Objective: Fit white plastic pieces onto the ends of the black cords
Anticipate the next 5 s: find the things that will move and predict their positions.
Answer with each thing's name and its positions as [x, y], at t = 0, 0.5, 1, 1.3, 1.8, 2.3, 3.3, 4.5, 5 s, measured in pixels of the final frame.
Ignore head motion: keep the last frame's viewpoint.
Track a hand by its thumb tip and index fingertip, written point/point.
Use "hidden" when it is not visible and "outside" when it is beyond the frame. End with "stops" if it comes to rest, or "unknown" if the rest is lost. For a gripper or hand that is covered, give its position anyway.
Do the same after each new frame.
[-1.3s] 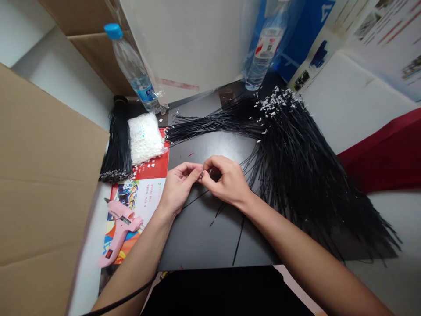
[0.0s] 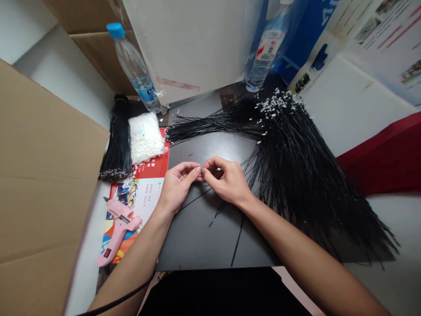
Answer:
black cord: [214, 170] [214, 169] [214, 170] [214, 171] [213, 169] [211, 169] [211, 168] [204, 164] [205, 165]

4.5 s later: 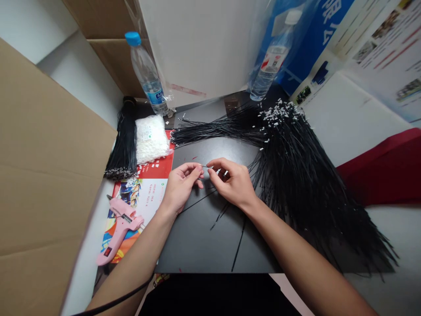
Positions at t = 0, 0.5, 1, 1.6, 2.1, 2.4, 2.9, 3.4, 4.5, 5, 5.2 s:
black cord: [209, 168] [210, 168] [214, 171] [215, 172] [211, 165] [212, 168] [209, 173] [209, 175] [217, 174] stops
small white plastic piece: [202, 168] [204, 168] [204, 169] [201, 166] [205, 168] [205, 169] [204, 172] [204, 174] [209, 172] [205, 170] [206, 170]
right hand: [210, 171]/[207, 169] [211, 172]/[206, 172] [208, 170]/[206, 172] [202, 168]/[202, 170] [212, 167]/[213, 170] [208, 169]/[208, 172] [204, 174]/[206, 178] [202, 176]/[206, 179] [210, 175]/[211, 177] [208, 172]/[206, 175] [207, 174]/[208, 174]

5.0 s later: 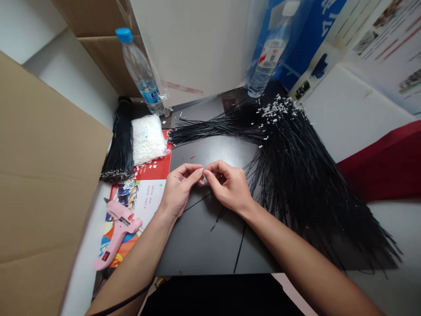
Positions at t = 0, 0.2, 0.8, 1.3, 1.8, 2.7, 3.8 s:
black cord: [213, 173] [214, 173] [216, 176] [212, 174] [213, 175] [207, 173] [273, 111]
left hand: [207, 171]/[202, 169] [208, 169]/[203, 167] [208, 172]/[203, 169] [205, 168]/[202, 167] [207, 172]/[200, 168] [204, 168]/[197, 167] [149, 166]/[156, 163]
right hand: [206, 173]/[204, 175] [205, 174]/[206, 174] [207, 174]/[207, 175] [205, 173]/[207, 177] [208, 175]/[207, 178] [211, 180]/[212, 176] [255, 112]/[272, 114]

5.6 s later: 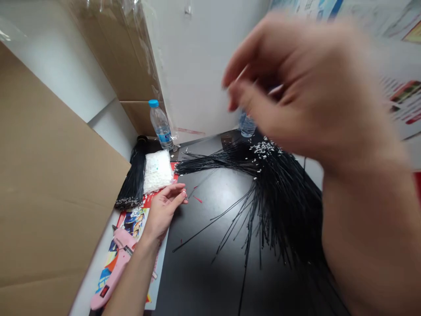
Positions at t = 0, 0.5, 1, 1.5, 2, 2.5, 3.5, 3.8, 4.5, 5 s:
black cord: [232, 95] [212, 199] [213, 200] [212, 202] [213, 204] stops
small white plastic piece: [185, 190] [197, 198] [202, 199] [202, 201] [203, 203] stops
left hand: [188, 192]/[185, 186] [200, 198]/[197, 195] [204, 199]/[200, 197] [204, 202]/[202, 199] [206, 203]/[203, 201] [208, 204]/[206, 202] [210, 203]/[201, 202] [209, 205]/[201, 204] [208, 202]/[195, 203] [208, 202]/[197, 203]
right hand: [263, 45]/[245, 75] [207, 199]/[204, 200] [206, 202]/[205, 204] [204, 204]/[203, 206] [206, 205]/[205, 209] [208, 208]/[206, 211] [208, 208]/[208, 210] [208, 207]/[209, 209] [206, 203]/[204, 207] [209, 204]/[207, 208]

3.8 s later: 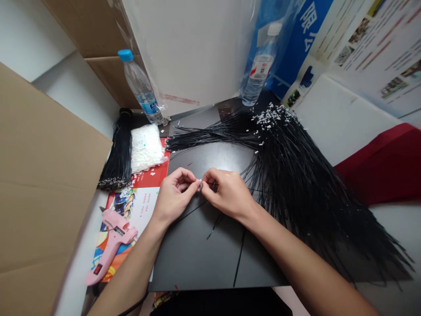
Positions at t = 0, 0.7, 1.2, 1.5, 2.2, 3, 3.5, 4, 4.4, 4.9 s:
black cord: [210, 184] [209, 182] [211, 181] [211, 183] [210, 174] hidden hidden hidden hidden hidden
black cord: hidden hidden hidden hidden hidden hidden [184, 133] [196, 158] [204, 176] [206, 179]
small white plastic piece: [199, 182] [197, 180] [199, 179] [200, 179] [202, 170] hidden hidden hidden hidden hidden
small white plastic piece: hidden hidden hidden hidden hidden hidden [169, 167] [177, 168] [190, 177] [190, 178]
left hand: [203, 182]/[194, 181] [201, 178]/[188, 180] [202, 178]/[189, 180] [203, 179]/[189, 181] [194, 174]/[190, 173] [149, 174]/[154, 175] [169, 166]/[172, 164] [179, 170]/[179, 166] [192, 175]/[190, 174] [191, 175]/[191, 176]
right hand: [203, 185]/[204, 186] [201, 180]/[198, 184] [204, 181]/[202, 185] [203, 181]/[201, 186] [207, 174]/[206, 176] [197, 145]/[195, 142] [175, 133]/[174, 135] unknown

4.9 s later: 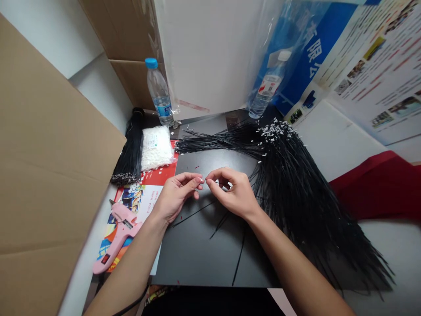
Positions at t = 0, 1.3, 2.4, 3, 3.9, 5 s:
small white plastic piece: [202, 180] [206, 185] [209, 182] [208, 180] [209, 174] hidden
left hand: [205, 178]/[202, 178] [209, 184]/[206, 184] [212, 181]/[209, 181] [210, 180]/[206, 178] [208, 177]/[207, 174] [157, 171]/[159, 168]
right hand: [209, 181]/[206, 183] [210, 187]/[207, 189] [211, 185]/[208, 188] [211, 182]/[209, 186] [216, 177]/[214, 181] [193, 150]/[191, 150]

